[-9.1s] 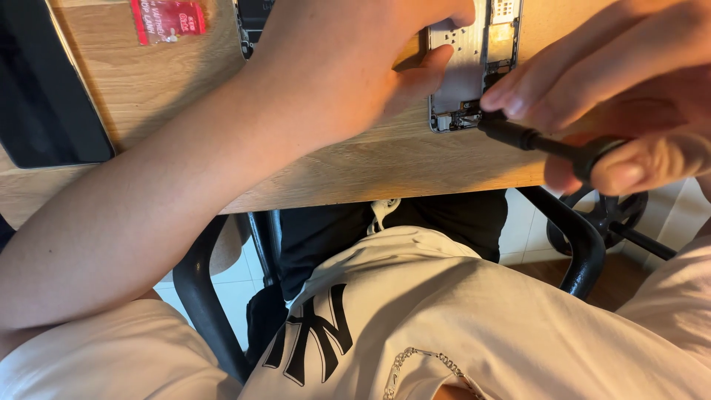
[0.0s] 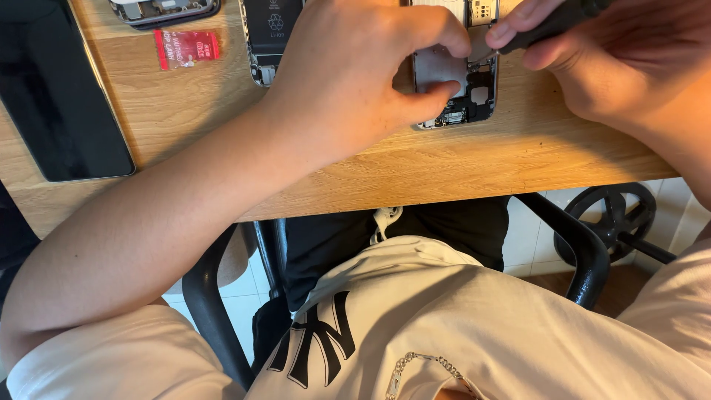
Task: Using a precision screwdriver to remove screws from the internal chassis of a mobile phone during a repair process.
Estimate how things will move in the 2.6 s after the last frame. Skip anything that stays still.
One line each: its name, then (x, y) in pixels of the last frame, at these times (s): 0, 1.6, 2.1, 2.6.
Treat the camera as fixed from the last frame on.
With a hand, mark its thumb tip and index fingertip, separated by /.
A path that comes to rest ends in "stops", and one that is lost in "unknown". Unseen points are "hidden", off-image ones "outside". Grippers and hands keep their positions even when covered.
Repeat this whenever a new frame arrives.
black precision screwdriver: (550, 24) (555, 62) stops
left hand: (453, 79)/(454, 59) (435, 88)/(453, 55) stops
right hand: (517, 15)/(519, 49) (515, 70)/(518, 64) unknown

